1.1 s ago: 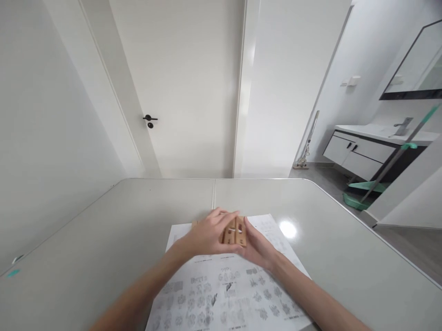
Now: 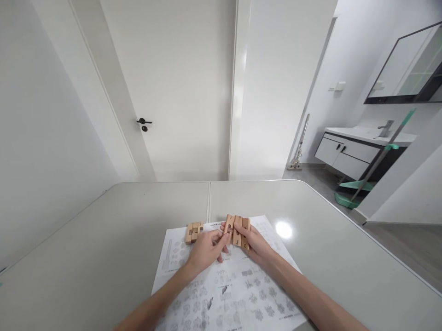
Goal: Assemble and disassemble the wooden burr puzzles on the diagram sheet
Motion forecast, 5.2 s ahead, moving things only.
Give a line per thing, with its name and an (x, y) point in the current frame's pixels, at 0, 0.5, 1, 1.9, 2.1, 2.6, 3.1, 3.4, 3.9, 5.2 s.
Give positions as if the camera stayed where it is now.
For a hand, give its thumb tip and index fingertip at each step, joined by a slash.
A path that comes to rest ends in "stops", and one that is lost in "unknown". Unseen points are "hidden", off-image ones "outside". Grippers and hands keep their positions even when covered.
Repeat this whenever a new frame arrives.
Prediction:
dark wooden cross puzzle: (236, 230) (229, 224) (236, 228) (223, 233) (223, 233) (228, 222) (235, 232) (233, 233) (228, 223) (226, 225)
dark notched wooden slat: (237, 233) (239, 237) (240, 241) stops
left hand: (230, 235)/(225, 249) (228, 232)/(224, 246) (230, 235)/(227, 250) (223, 237)/(215, 250) (223, 238)/(217, 241) (227, 230)/(227, 237) (231, 235)/(229, 244) (231, 235)/(228, 244) (224, 227)/(224, 236) (221, 228)/(225, 235)
right hand: (234, 223)/(228, 225) (238, 220)/(236, 216) (247, 210)/(242, 216) (241, 232)/(247, 237) (235, 221)/(245, 233) (240, 216)/(239, 232) (246, 211)/(231, 221) (245, 214)/(231, 219) (239, 219)/(228, 212) (234, 232)/(229, 213)

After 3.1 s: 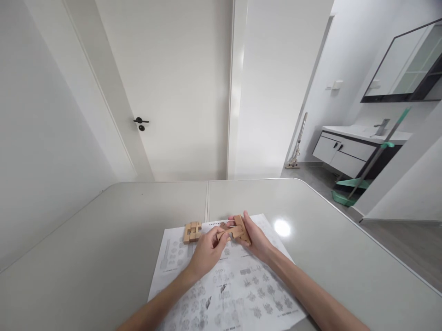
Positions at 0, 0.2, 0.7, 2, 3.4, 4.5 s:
dark wooden cross puzzle: (233, 231) (231, 232) (226, 222) (225, 224) stops
left hand: (229, 234)/(227, 243) (229, 234)/(227, 243) (222, 227)/(222, 235) (219, 227)/(223, 234) (223, 229)/(225, 239) (225, 229)/(228, 237)
right hand: (244, 210)/(230, 220) (243, 213)/(230, 218) (237, 218)/(226, 211) (233, 231)/(227, 212) (232, 234)/(223, 215) (231, 233)/(222, 217)

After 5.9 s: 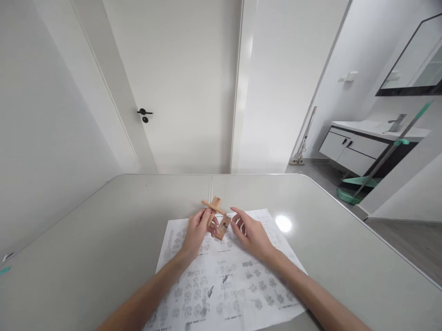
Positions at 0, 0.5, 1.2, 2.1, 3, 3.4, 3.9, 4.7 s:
dark wooden cross puzzle: (214, 207) (216, 206) (217, 206) (223, 208) (224, 213) stops
dark notched wooden slat: (222, 228) (223, 228) (239, 207) (232, 212) (233, 217) stops
left hand: (213, 209)/(217, 216) (213, 208)/(219, 212) (215, 209)/(221, 214) (217, 212)/(224, 218) (223, 218)/(225, 231) (225, 221)/(228, 231) (225, 221)/(229, 232) (224, 219)/(231, 213)
right hand: (235, 224)/(230, 210) (221, 239)/(222, 217) (241, 214)/(243, 199) (237, 213)/(232, 212) (235, 216)/(231, 216) (236, 216)/(233, 217) stops

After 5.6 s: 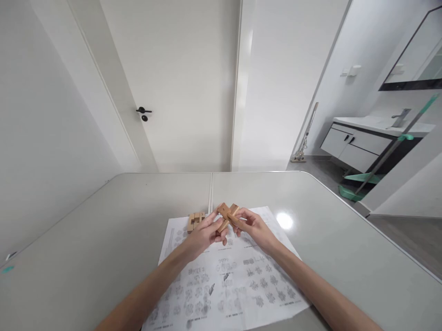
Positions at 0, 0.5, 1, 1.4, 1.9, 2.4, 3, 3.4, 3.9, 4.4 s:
dark wooden cross puzzle: (228, 214) (230, 212) (230, 213) (232, 214) (237, 205) (253, 201) (257, 202) stops
light wooden burr puzzle: (195, 221) (195, 221) (195, 221) (195, 221) (199, 221) (201, 222) (201, 218) (213, 226) (216, 227) (220, 224)
left hand: (224, 218)/(230, 207) (220, 215)/(225, 204) (219, 213)/(224, 207) (219, 214)/(224, 205) (211, 206)/(213, 200) (213, 237)/(211, 207) (212, 229)/(204, 215) (225, 243)/(219, 221) (228, 247)/(221, 225) (233, 245)/(225, 222)
right hand: (235, 219)/(233, 220) (237, 217)/(237, 221) (233, 221)/(233, 223) (234, 221)/(231, 222) (239, 212)/(238, 217) (258, 202)/(260, 207) (264, 204)/(265, 207) (268, 202)/(267, 206) (277, 198)/(272, 200) (273, 196)/(270, 199)

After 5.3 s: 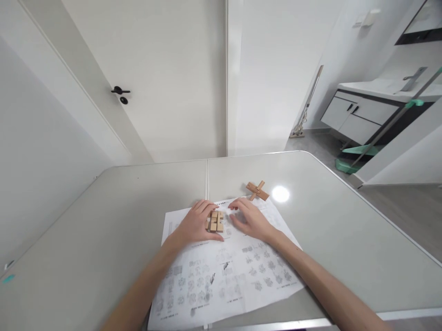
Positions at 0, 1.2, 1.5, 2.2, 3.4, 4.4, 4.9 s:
light wooden burr puzzle: (216, 222) (216, 216) (223, 214) (229, 222) (220, 225) (217, 224) (197, 217)
left hand: (224, 243)/(221, 210) (221, 222)/(216, 201) (223, 225)/(220, 205) (227, 229)/(231, 214) (233, 239)/(228, 214) (228, 237)/(224, 213) (208, 226)/(199, 206)
right hand: (233, 216)/(228, 210) (224, 225)/(224, 206) (223, 224)/(224, 206) (219, 234)/(233, 225) (228, 217)/(225, 223) (225, 216)/(223, 222) (216, 238)/(218, 229)

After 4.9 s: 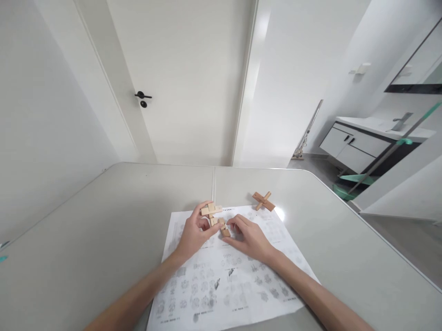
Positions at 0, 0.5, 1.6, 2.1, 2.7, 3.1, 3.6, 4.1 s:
light wooden burr puzzle: (211, 212) (215, 213) (223, 221) (228, 226) (226, 227) (226, 229) (241, 205) (253, 199)
light notched wooden block: (225, 231) (232, 209) (231, 224) hidden hidden hidden hidden hidden
left hand: (221, 223)/(212, 204) (226, 225)/(216, 206) (235, 235)/(225, 211) (235, 241)/(232, 217) (234, 239)/(232, 216) (232, 241)/(235, 216) (230, 229)/(224, 208) (229, 227)/(229, 222)
right hand: (226, 237)/(228, 229) (240, 214)/(236, 214) (235, 223)/(226, 218) (233, 229)/(227, 221) (236, 222)/(234, 231) (236, 223)/(241, 237) (245, 206)/(244, 214) (238, 214)/(240, 223)

